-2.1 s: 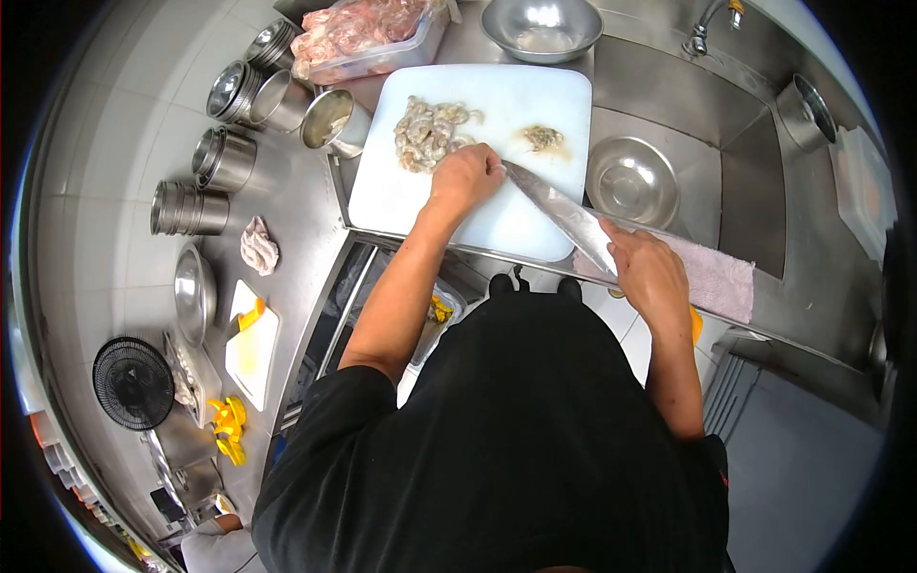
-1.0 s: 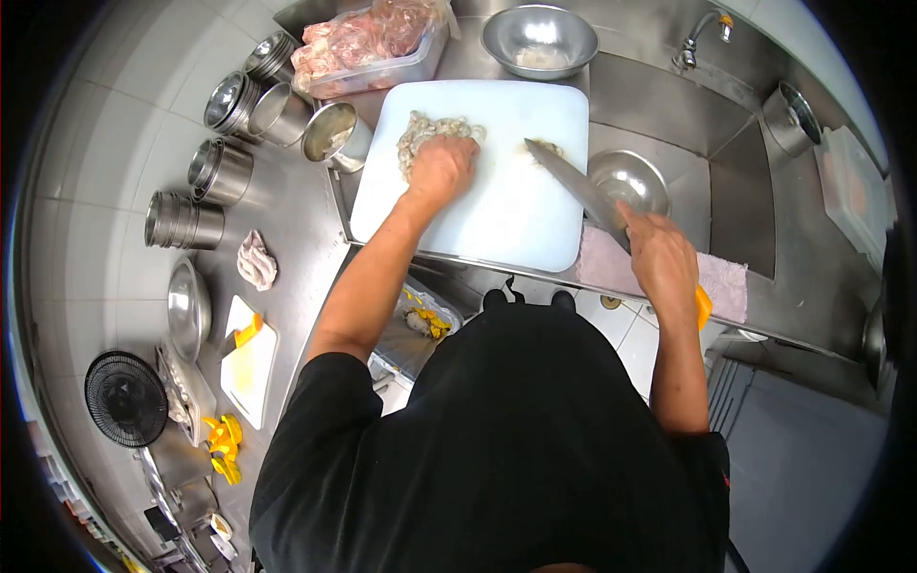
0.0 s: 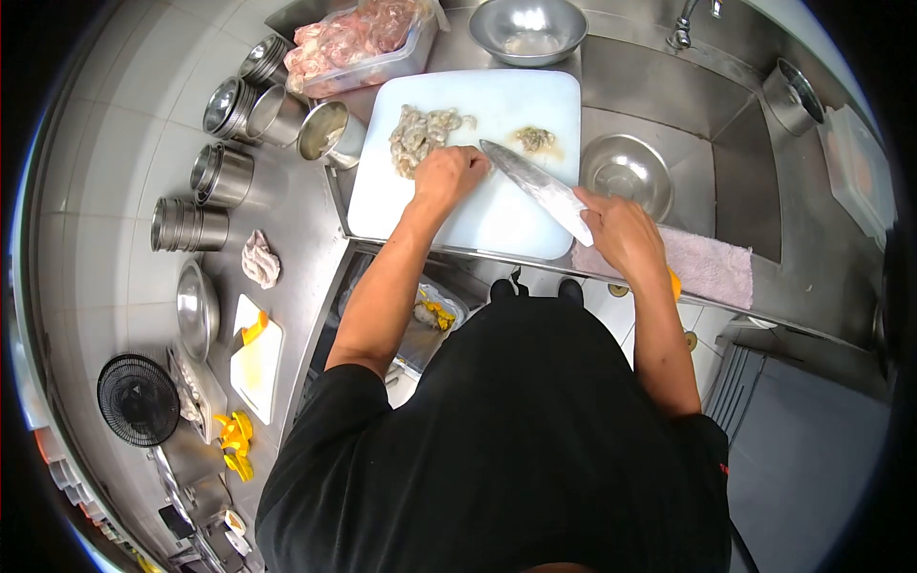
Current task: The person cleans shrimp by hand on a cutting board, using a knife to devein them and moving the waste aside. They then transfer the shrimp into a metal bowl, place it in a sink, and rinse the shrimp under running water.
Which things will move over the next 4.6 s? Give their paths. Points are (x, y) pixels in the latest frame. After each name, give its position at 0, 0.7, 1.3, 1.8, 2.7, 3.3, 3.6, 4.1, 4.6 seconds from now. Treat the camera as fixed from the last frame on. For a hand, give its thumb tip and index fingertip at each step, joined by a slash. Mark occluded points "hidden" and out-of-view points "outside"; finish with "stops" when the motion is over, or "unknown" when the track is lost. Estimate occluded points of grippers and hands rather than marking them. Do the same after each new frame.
large knife with yellow handle: (549, 195) (569, 237) (569, 222) (566, 221) (584, 185) (569, 199) (569, 203) (564, 211) (563, 211)
raw peeled shrimp: (484, 168) (487, 170) (493, 166) (370, 131) hidden hidden hidden hidden hidden
raw peeled shrimp: hidden hidden hidden (446, 155) (483, 154) (494, 159) (489, 171) (321, 130) hidden
left hand: (484, 164)/(478, 163) (479, 167)/(477, 171) (488, 164)/(486, 157) (357, 125)/(360, 121) (475, 152)/(478, 149) (486, 164)/(491, 151) (484, 175)/(480, 168) (324, 129)/(313, 125) (409, 159)/(411, 152)
right hand: (590, 214)/(581, 193) (613, 263)/(604, 241) (610, 245)/(600, 220) (608, 247)/(601, 226) (630, 212)/(622, 192) (610, 224)/(605, 204) (610, 228)/(605, 205) (611, 243)/(606, 221) (609, 244)/(603, 220)

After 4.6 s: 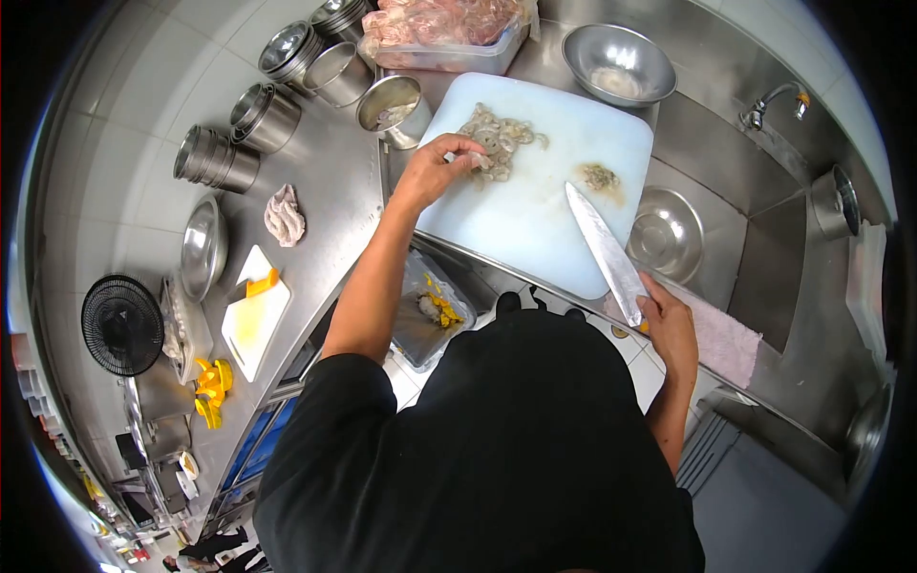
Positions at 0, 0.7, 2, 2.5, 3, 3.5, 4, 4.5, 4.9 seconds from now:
large knife with yellow handle: (610, 256) (622, 262) (625, 239) (601, 248) (618, 250) (601, 251) (585, 227) (585, 258) (582, 284)
raw peeled shrimp: (480, 160) (516, 182) (389, 81) hidden hidden hidden hidden hidden hidden
raw peeled shrimp: hidden hidden hidden (483, 134) (492, 165) (526, 185) stops
left hand: (476, 161)/(479, 154) (505, 177)/(507, 179) (385, 86)/(383, 76) (476, 142)/(482, 128) (483, 147)/(490, 147) (510, 178)/(510, 175) (531, 181)/(526, 178) stops
right hand: (644, 301)/(643, 275) (657, 302)/(654, 279) (653, 313)/(658, 275) (630, 322)/(632, 280) (633, 314)/(644, 280) (627, 296)/(634, 268) (611, 257)/(616, 235) (611, 294)/(615, 270) (610, 320)/(614, 294)

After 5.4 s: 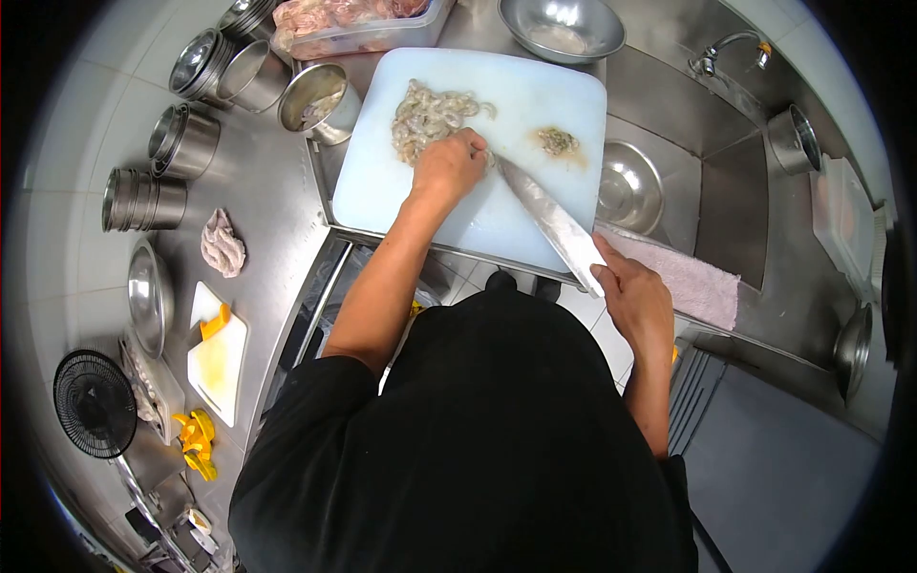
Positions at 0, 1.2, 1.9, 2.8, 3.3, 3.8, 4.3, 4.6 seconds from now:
large knife with yellow handle: (565, 233) (571, 226) (591, 220) (569, 239) (576, 262) (574, 243) (575, 244) (591, 238)
raw peeled shrimp: hidden hidden (496, 163) (500, 169) (500, 172) (505, 165) (452, 130) (326, 92)
left hand: (481, 157)/(478, 149) (378, 103)/(373, 89) (482, 161)/(477, 157) (497, 161)/(488, 157) (490, 159)/(486, 160) (496, 157)/(497, 154) (440, 136)/(446, 127) (324, 92)/(321, 83)
right hand: (599, 267)/(599, 238) (617, 273)/(608, 239) (625, 264)/(624, 235) (604, 275)/(601, 248) (614, 305)/(613, 277) (611, 282)/(609, 255) (611, 283)/(607, 256) (634, 287)/(629, 255)

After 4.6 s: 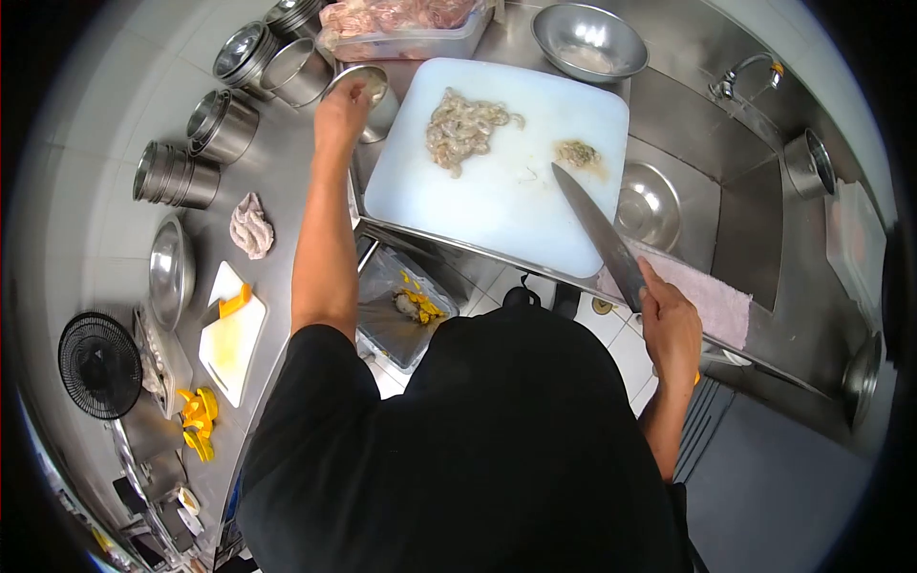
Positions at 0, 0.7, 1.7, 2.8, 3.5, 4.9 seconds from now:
large knife with yellow handle: (608, 244) (611, 227) (579, 247) (587, 253) (587, 254) (608, 231)
raw peeled shrimp: hidden (509, 167) (510, 181) (514, 178) (523, 183) hidden
left hand: (366, 90)/(364, 82) (514, 157)/(513, 153) (507, 170)/(501, 171) (506, 171)/(502, 168) (522, 184)/(525, 176) (511, 162)/(508, 156)
right hand: (647, 292)/(643, 261) (645, 273)/(644, 244) (617, 283)/(609, 259) (625, 289)/(620, 262) (622, 286)/(616, 259) (642, 273)/(639, 246)

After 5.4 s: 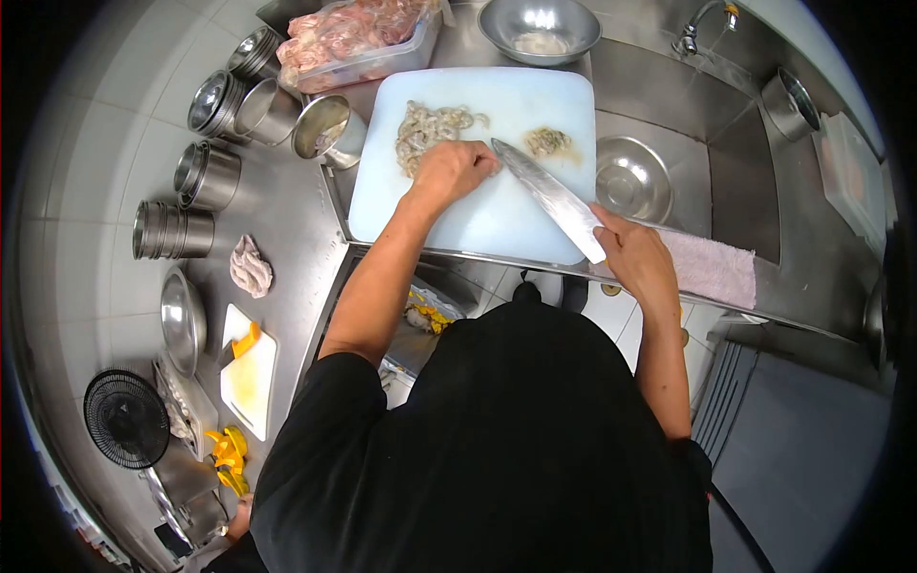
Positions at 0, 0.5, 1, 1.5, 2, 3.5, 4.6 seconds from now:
large knife with yellow handle: (563, 206) (565, 233) (575, 257) (587, 220) (574, 230) (586, 218) (581, 210)
raw peeled shrimp: (496, 168) (494, 177) (495, 177) (493, 181) (382, 133) hidden hidden
left hand: (493, 165)/(488, 160) (486, 164)/(478, 167) (482, 162)/(482, 161) (483, 181)/(475, 172) (376, 137)/(364, 138) (358, 113)/(354, 104) (443, 144)/(457, 142)
right hand: (601, 231)/(598, 211) (606, 261)/(597, 236) (622, 288)/(612, 263) (636, 261)/(626, 232) (634, 264)/(612, 235) (631, 264)/(627, 232) (624, 256)/(620, 226)

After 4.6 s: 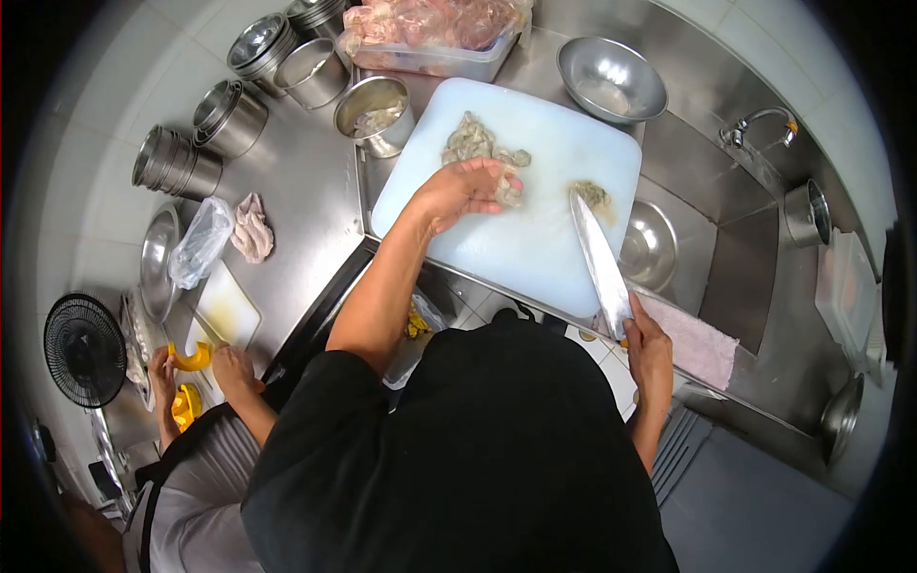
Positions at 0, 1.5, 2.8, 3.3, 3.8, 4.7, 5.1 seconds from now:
large knife with yellow handle: (603, 269) (604, 276) (611, 263) (608, 290) (602, 317) (611, 295) (609, 293)
raw peeled shrimp: (507, 188) (551, 224) (555, 207) (553, 209) (553, 210) (556, 209) (559, 203)
raw peeled shrimp: (512, 199) hidden (527, 241) stops
left hand: (498, 170)/(510, 172) (542, 226)/(540, 219) (556, 204)/(552, 200) (556, 204)/(547, 199) (547, 202)/(540, 201) (548, 202)/(544, 201) (561, 203)/(566, 198)
right hand: (630, 322)/(634, 294) (632, 315)/(635, 295) (638, 292)/(637, 271) (632, 325)/(632, 303) (628, 354)/(628, 331) (638, 331)/(638, 308) (631, 330)/(634, 307)

